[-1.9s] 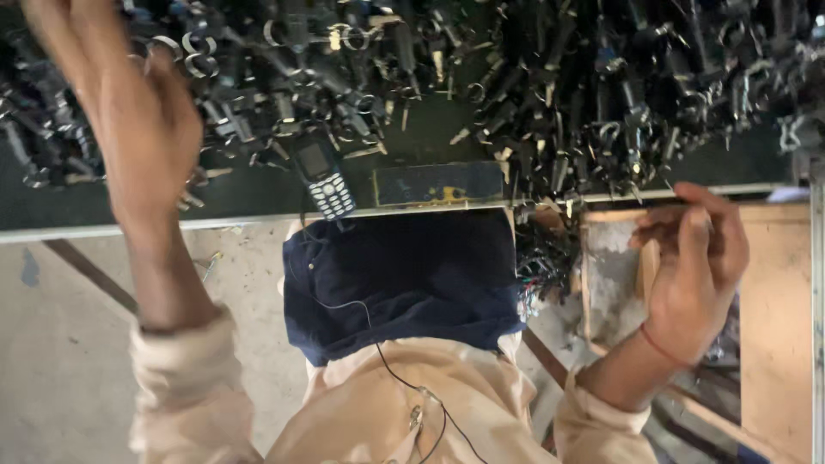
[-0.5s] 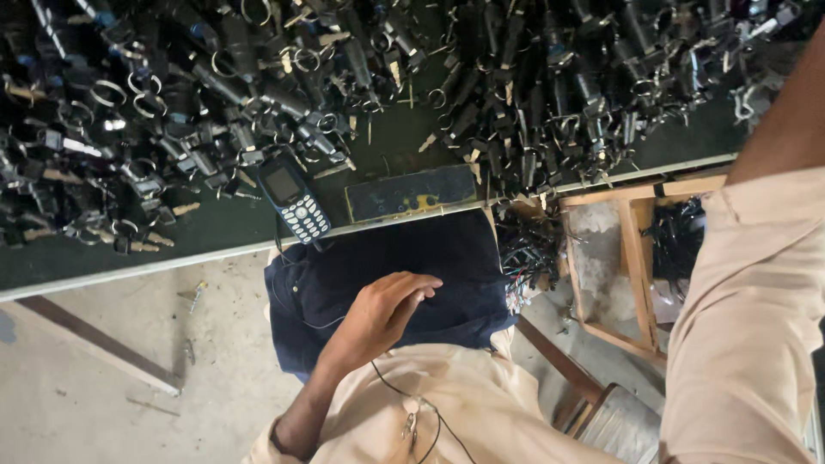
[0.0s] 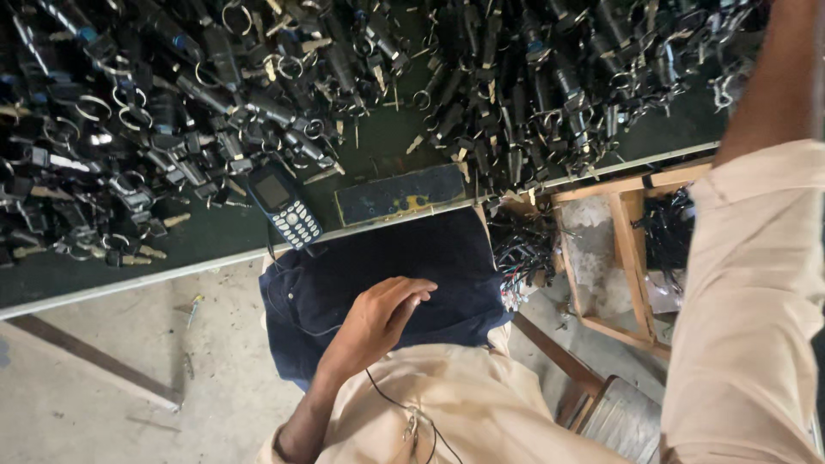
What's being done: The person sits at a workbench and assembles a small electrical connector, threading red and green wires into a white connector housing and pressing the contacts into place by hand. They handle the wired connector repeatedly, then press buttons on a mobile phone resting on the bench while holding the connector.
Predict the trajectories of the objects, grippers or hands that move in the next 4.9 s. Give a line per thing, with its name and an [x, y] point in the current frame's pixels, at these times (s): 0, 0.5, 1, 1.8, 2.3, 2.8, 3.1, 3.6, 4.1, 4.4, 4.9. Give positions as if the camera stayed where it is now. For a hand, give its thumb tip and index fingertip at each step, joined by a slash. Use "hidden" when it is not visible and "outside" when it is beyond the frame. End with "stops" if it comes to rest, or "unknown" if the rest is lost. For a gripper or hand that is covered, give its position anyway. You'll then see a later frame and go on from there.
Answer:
ignition key switch with wires and white connector: hidden [735, 41] [429, 204] [417, 245] [419, 256] [392, 250] [412, 253] [412, 263] [417, 258] [422, 259] [422, 266]
left hand: [418, 298]/[429, 286] [423, 276]/[433, 244] [413, 230]/[426, 226] [399, 252]/[406, 253] [418, 268]/[405, 251] [387, 256]/[405, 252] [418, 268]/[424, 265] [408, 273]/[412, 263] [414, 267]/[416, 268] [420, 269]/[422, 264] [420, 281]/[423, 275]

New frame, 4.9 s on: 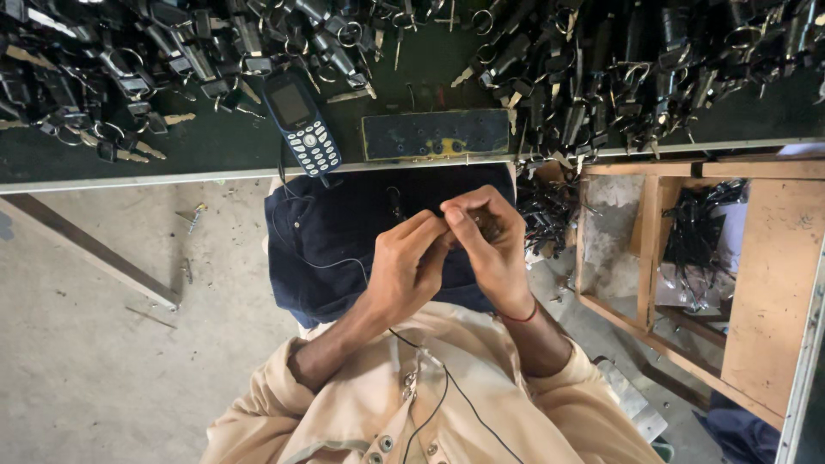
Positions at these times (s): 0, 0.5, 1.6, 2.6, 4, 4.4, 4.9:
left hand: [445, 238]/[451, 233] [435, 237]/[438, 232] [436, 230]/[438, 227] [436, 218]/[438, 211] [451, 175]/[460, 183] [454, 172]/[461, 180] [451, 167]/[457, 173]
right hand: [457, 215]/[457, 211] [446, 218]/[450, 219] [450, 215]/[444, 215] [456, 210]/[452, 202] [494, 196]/[487, 192] [491, 185]/[475, 189] [481, 181]/[474, 203]

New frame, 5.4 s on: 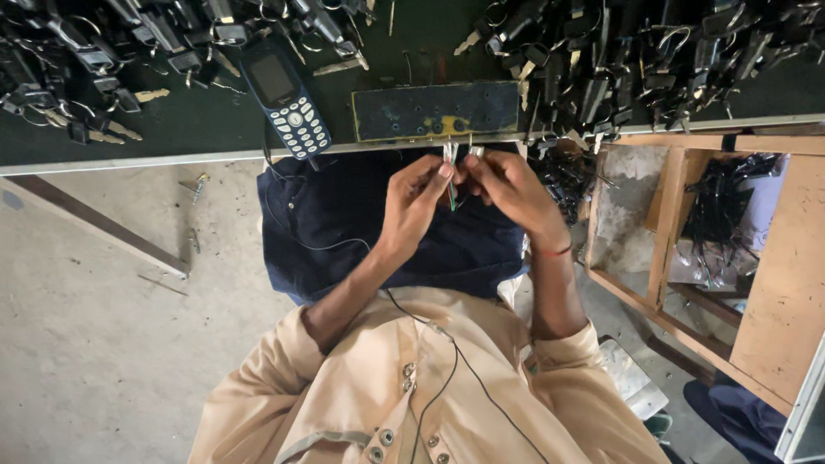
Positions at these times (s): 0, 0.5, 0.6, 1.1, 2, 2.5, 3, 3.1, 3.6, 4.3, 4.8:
ignition key switch with wires and white connector: [452, 191] [456, 201] [455, 204] [458, 197] [441, 205] [457, 205] [449, 201] [453, 198] [443, 190] [441, 202] [441, 193]
left hand: [453, 158]/[461, 173] [453, 185]/[450, 188] [453, 187]/[450, 192] [460, 199]/[450, 198] [448, 190]/[443, 203] [450, 220]/[446, 209] [444, 194]/[450, 207] [450, 205]/[442, 207] [440, 190]/[434, 189] [438, 183]/[440, 213] [441, 191]/[439, 197]
right hand: [464, 159]/[458, 179] [466, 165]/[458, 162] [459, 172]/[451, 168] [465, 165]/[457, 177] [456, 171]/[447, 166] [468, 179]/[468, 192] [459, 185]/[452, 183] [460, 181]/[454, 180] [453, 180]/[451, 167] [452, 195]/[446, 174] [449, 185]/[448, 177]

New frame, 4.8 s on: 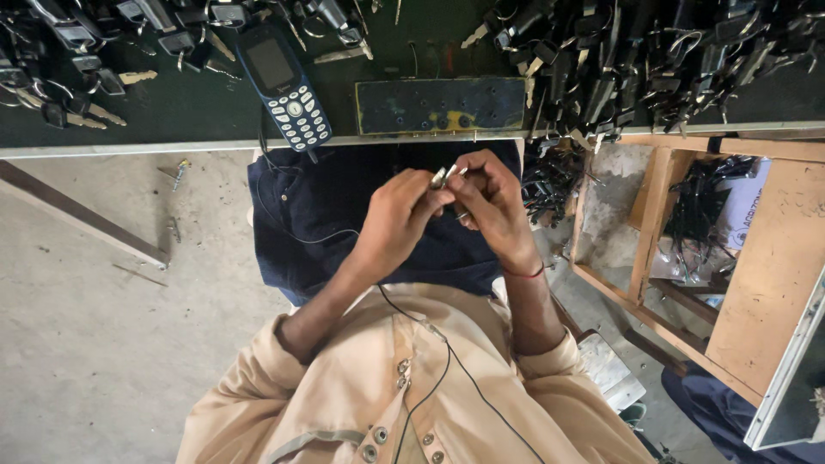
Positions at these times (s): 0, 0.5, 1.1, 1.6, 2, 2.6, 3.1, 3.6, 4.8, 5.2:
left hand: [448, 189]/[444, 195] [452, 149]/[446, 159] [457, 152]/[453, 153] [459, 143]/[457, 148] [459, 142]/[458, 146] [454, 138]/[447, 147] [440, 142]/[427, 162] [424, 138]/[413, 165] [436, 124]/[452, 162] [433, 126]/[447, 159]
right hand: [454, 182]/[453, 174] [488, 166]/[464, 161] [474, 166]/[468, 193] [465, 144]/[461, 176] [472, 142]/[468, 172] [461, 147]/[448, 152] [455, 141]/[444, 138] [453, 142]/[446, 139] [487, 192]/[503, 200] [472, 204]/[495, 188]

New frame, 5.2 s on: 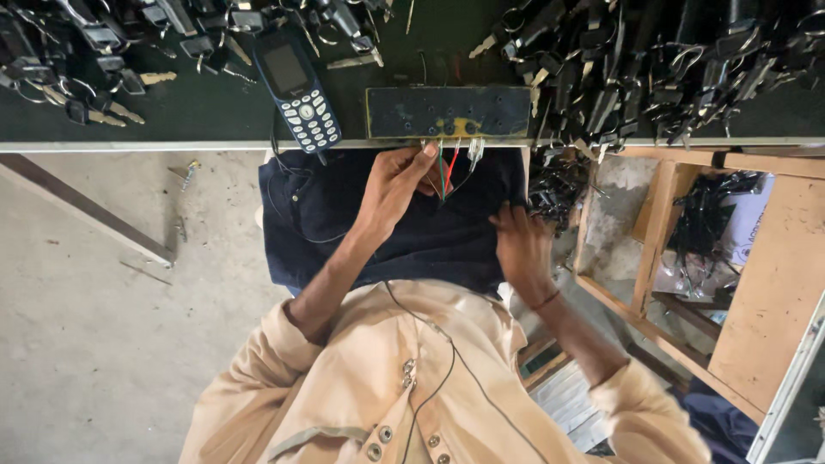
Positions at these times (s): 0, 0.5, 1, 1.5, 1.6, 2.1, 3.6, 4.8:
ignition key switch with wires and white connector: [446, 186] [448, 176] [443, 181] [446, 163] [443, 165] [471, 200] [567, 260] [539, 237]
left hand: [440, 130]/[452, 163] [444, 127]/[453, 150] [454, 193]/[458, 195] [454, 129]/[485, 141] [446, 136]/[483, 150] [433, 136]/[464, 151] [567, 288]/[559, 256] [532, 261]/[534, 219]
right hand: [475, 209]/[498, 194] [428, 175]/[431, 164] [447, 155]/[434, 157] [390, 178]/[393, 142] [409, 185]/[400, 150] [516, 236]/[508, 219] [587, 278]/[583, 260] [611, 229]/[600, 204]

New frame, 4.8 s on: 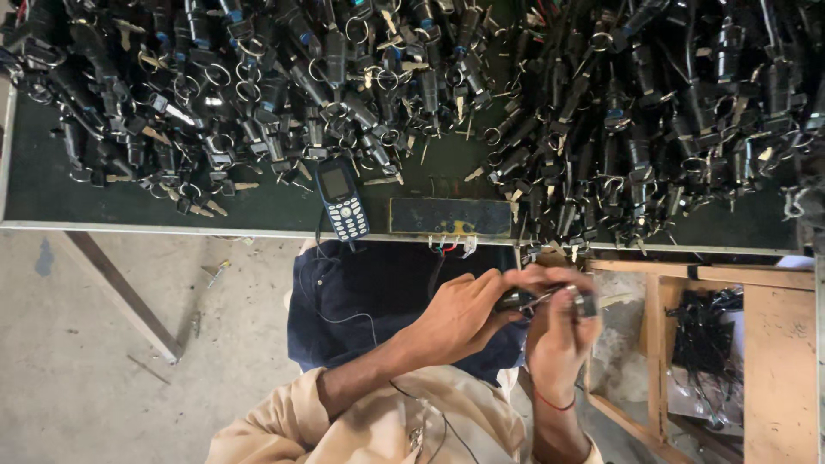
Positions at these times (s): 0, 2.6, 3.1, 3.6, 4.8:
ignition key switch with wires and white connector: [518, 299] [722, 49] hidden hidden hidden
left hand: [516, 321]/[514, 286] [396, 277]/[407, 274] [426, 332]/[447, 324] [484, 313]/[489, 274] [462, 277]/[472, 290]
right hand: [567, 289]/[559, 272] [739, 44]/[758, 34] outside unknown

